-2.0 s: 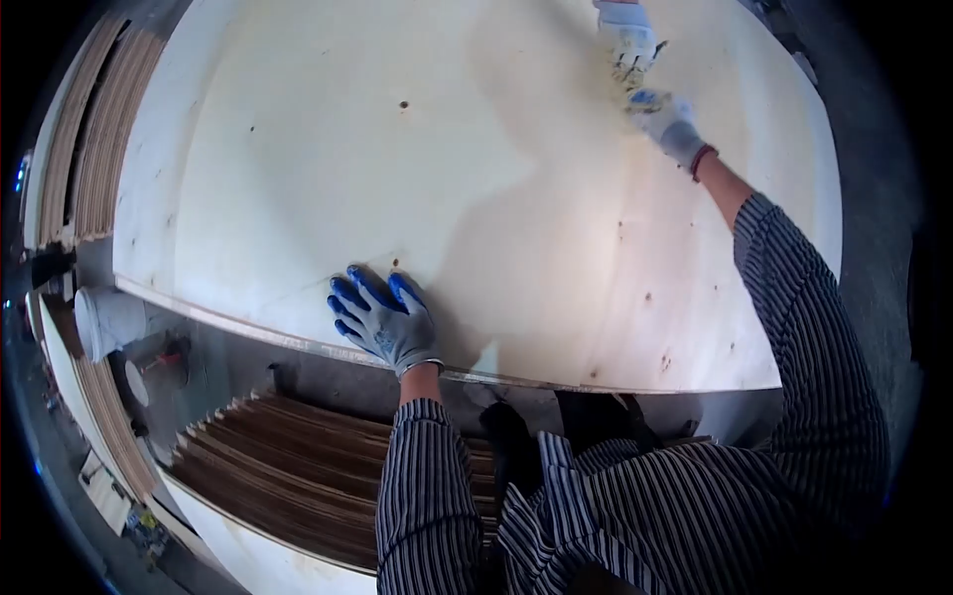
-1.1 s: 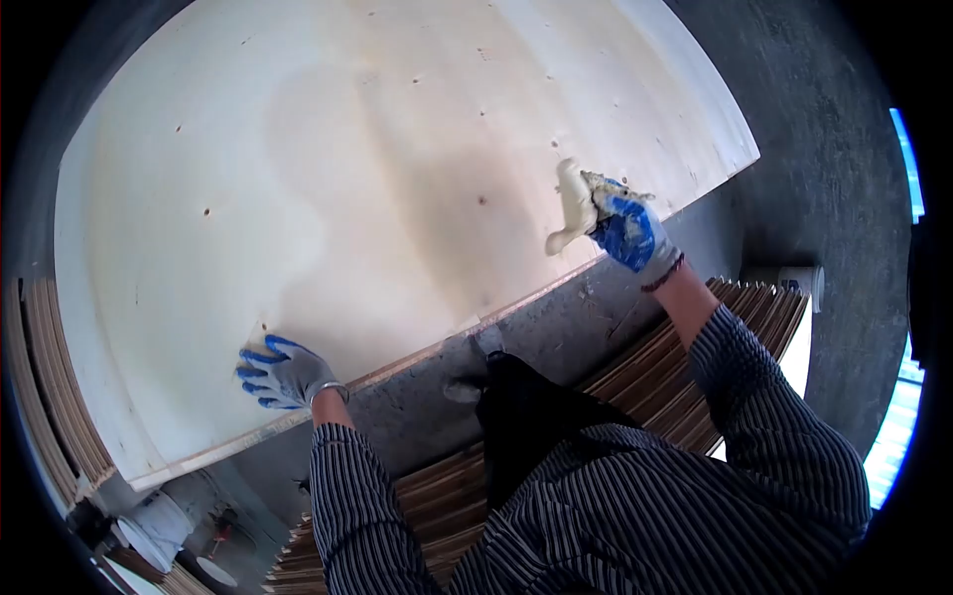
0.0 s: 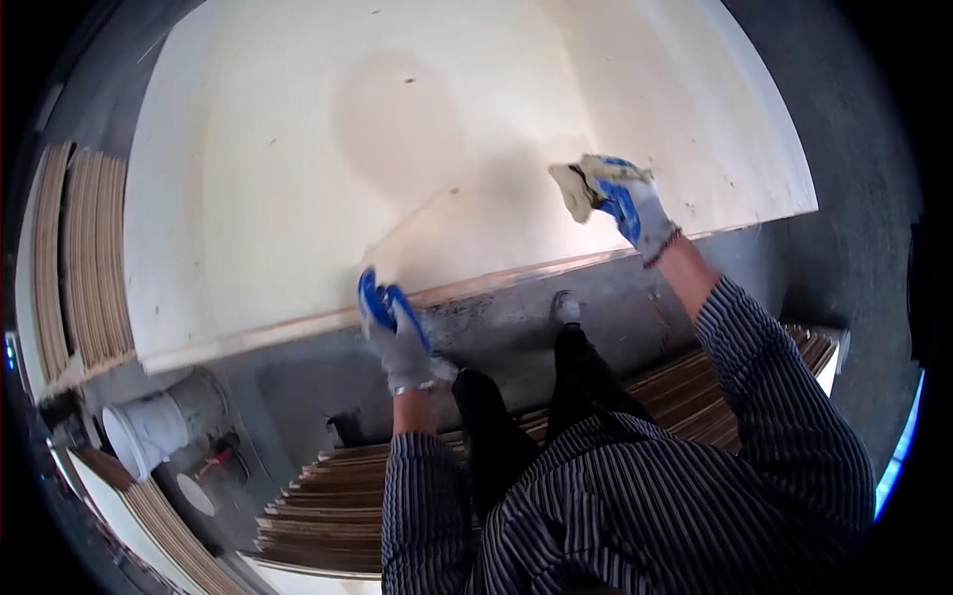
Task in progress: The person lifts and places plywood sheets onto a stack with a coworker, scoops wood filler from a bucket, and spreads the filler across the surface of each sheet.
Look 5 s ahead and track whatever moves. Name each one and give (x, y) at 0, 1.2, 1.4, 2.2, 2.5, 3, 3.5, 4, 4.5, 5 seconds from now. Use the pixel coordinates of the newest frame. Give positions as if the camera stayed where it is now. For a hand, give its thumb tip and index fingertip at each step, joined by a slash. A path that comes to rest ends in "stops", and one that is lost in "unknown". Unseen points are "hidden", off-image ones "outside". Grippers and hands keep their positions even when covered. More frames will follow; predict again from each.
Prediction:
putty scraper with wood filler: (581, 186) (227, 93) (212, 102) (174, 300) (214, 194) (203, 309) (136, 356) (83, 450) hidden hidden
left hand: (393, 292)/(369, 275) (157, 313)/(144, 316) (157, 312)/(142, 315) (129, 319)/(120, 317) (128, 319)/(125, 320) (130, 319)/(126, 319) (135, 422)/(137, 410) (165, 515)/(170, 508) (133, 462)/(136, 450) (157, 310)/(165, 297)
right hand: (596, 175)/(587, 162) (223, 78)/(228, 79) (207, 95)/(213, 89) (175, 305)/(178, 294) (210, 189)/(222, 181) (202, 314)/(204, 302) (132, 353)/(136, 346) (78, 438)/(79, 437) (101, 436)/(99, 423) (163, 386)/(166, 381)

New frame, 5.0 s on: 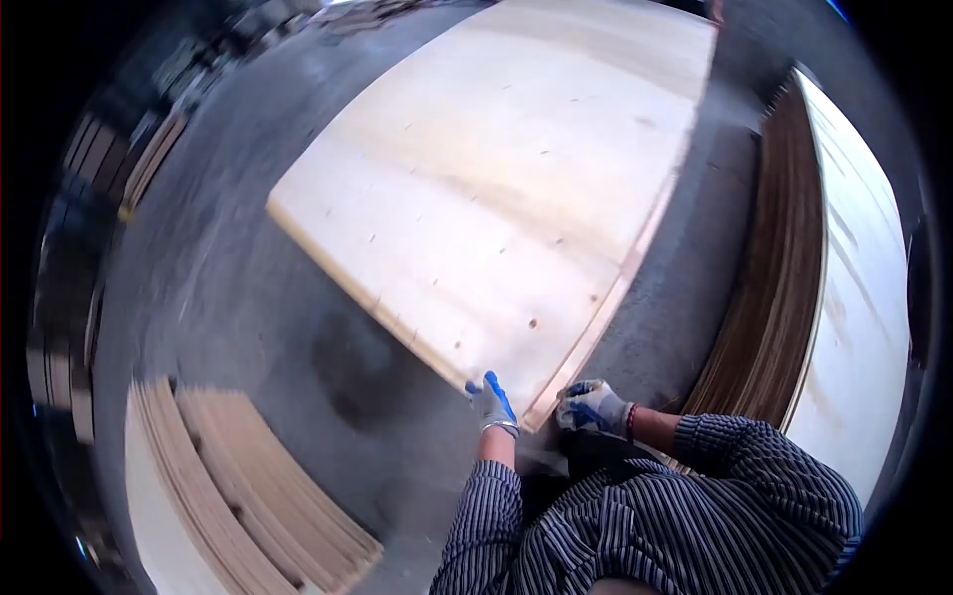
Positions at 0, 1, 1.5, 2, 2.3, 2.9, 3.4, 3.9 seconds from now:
large plywood sheet: (514, 156) (679, 156) (717, 87) hidden hidden (889, 375) stops
left hand: (488, 374)/(476, 376) (538, 254)/(549, 237) (816, 311)/(798, 233) unknown
right hand: (563, 402)/(560, 400) (765, 458)/(754, 463) (744, 457)/(737, 456) (742, 442)/(731, 432) (776, 445)/(769, 426) (785, 461)/(780, 447) (760, 541)/(761, 523) outside/(687, 579)

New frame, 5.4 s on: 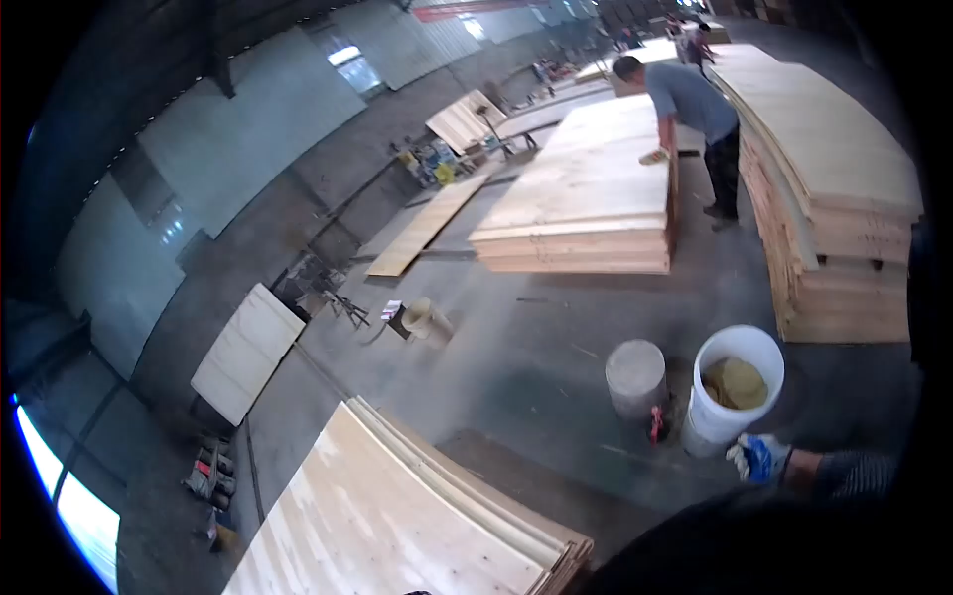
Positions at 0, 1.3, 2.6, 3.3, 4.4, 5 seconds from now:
left hand: (590, 557)/(596, 536) (531, 519)/(467, 473) (607, 477)/(539, 452) (679, 407)/(665, 395) (703, 408)/(686, 394) (724, 397)/(706, 371)
right hand: (742, 443)/(731, 464) (779, 524)/(779, 523) (802, 527)/(800, 528) (735, 371)/(734, 372) (746, 367)/(742, 366) (740, 358)/(734, 363)

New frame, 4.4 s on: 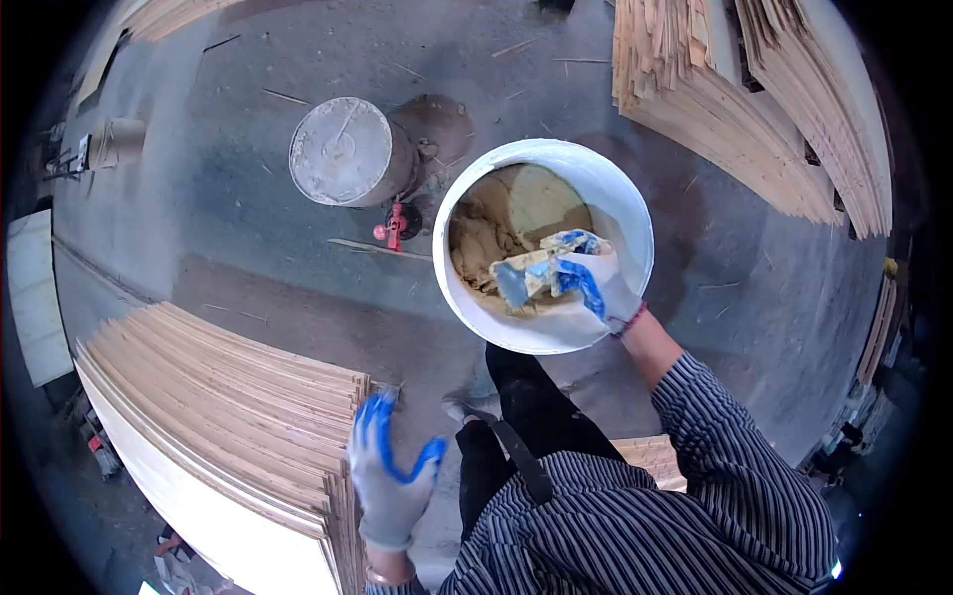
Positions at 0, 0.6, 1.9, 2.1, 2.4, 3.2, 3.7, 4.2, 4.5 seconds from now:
putty scraper with wood filler: (524, 278) (518, 299) (502, 289) (498, 315) (314, 507) (169, 473) (165, 474) (182, 489) (241, 535)
left hand: (436, 440)/(390, 395) (493, 404)/(445, 332) (368, 520)/(329, 499) (342, 552)/(312, 544) (317, 590)/(312, 593) (308, 579)/(304, 584) stops
right hand: (560, 257)/(550, 244) (553, 279)/(531, 268) (531, 297)/(513, 278) (516, 324)/(498, 298) (315, 512)/(301, 498) (158, 472)/(155, 467) (154, 475)/(151, 468) (183, 491)/(179, 486) (238, 533)/(236, 534)

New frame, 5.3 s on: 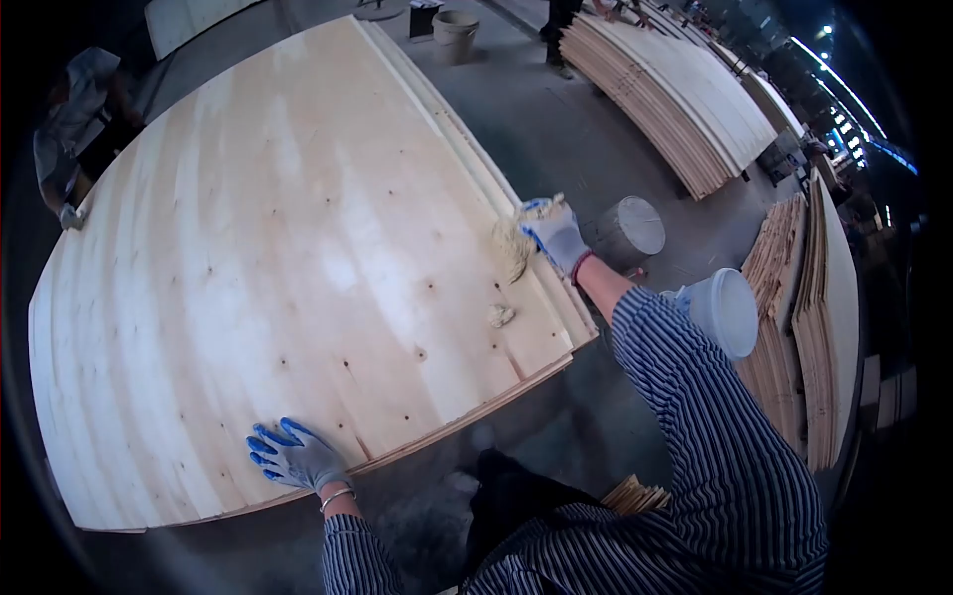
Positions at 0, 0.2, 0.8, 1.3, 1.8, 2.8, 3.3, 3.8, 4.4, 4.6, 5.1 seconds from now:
putty scraper with wood filler: (517, 238) (501, 236) (454, 392) (269, 473) (125, 312) (173, 498) (195, 484) (227, 469) (324, 419) (317, 416) (222, 530)
right hand: (520, 217)/(517, 213) (504, 229)/(504, 223) (453, 395)/(458, 380) (268, 468)/(262, 460) (121, 302)/(120, 295) (184, 507)/(175, 499) (197, 491)/(196, 475) (229, 473)/(229, 463) (324, 406)/(335, 400) (320, 415)/(325, 401) (224, 528)/(220, 515)

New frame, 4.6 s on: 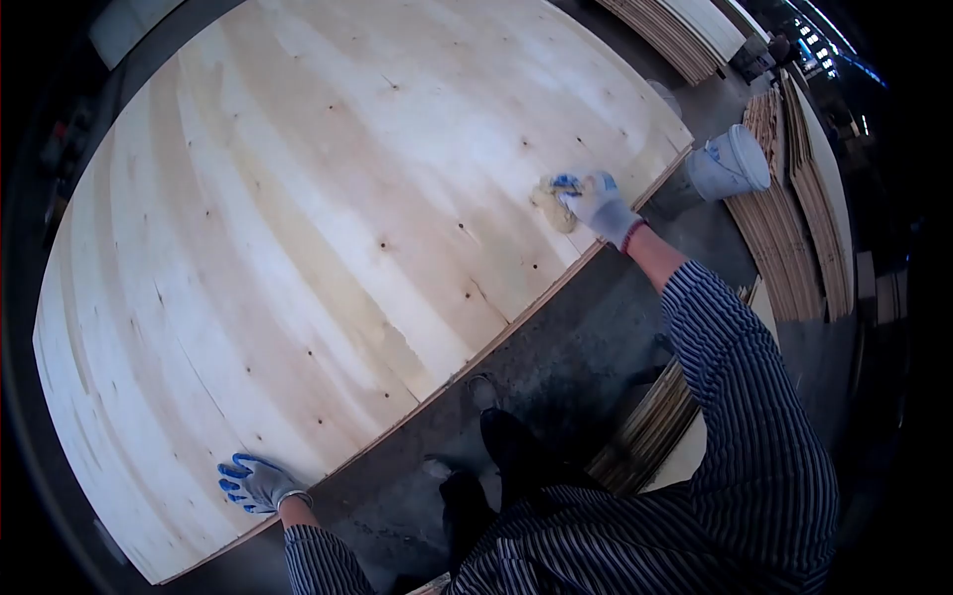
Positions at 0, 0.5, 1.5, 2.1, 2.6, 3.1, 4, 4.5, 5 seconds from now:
putty scraper with wood filler: (557, 199) (480, 386) (233, 445) (139, 317) (252, 507) (207, 378) (238, 522) (158, 525) (100, 389)
left hand: (235, 457)/(220, 470) (239, 455)/(222, 467) (171, 520)/(160, 522) (170, 521)/(157, 519) (169, 521)/(159, 522) (169, 522)/(159, 521) (166, 545)/(158, 536) (145, 564)/(141, 563) (147, 555)/(140, 555)
right hand: (565, 193)/(566, 179) (493, 373)/(479, 360) (232, 436)/(223, 426) (136, 319)/(137, 307) (264, 514)/(254, 510) (199, 364)/(199, 357) (237, 525)/(234, 513) (156, 525)/(154, 518) (90, 380)/(95, 377)

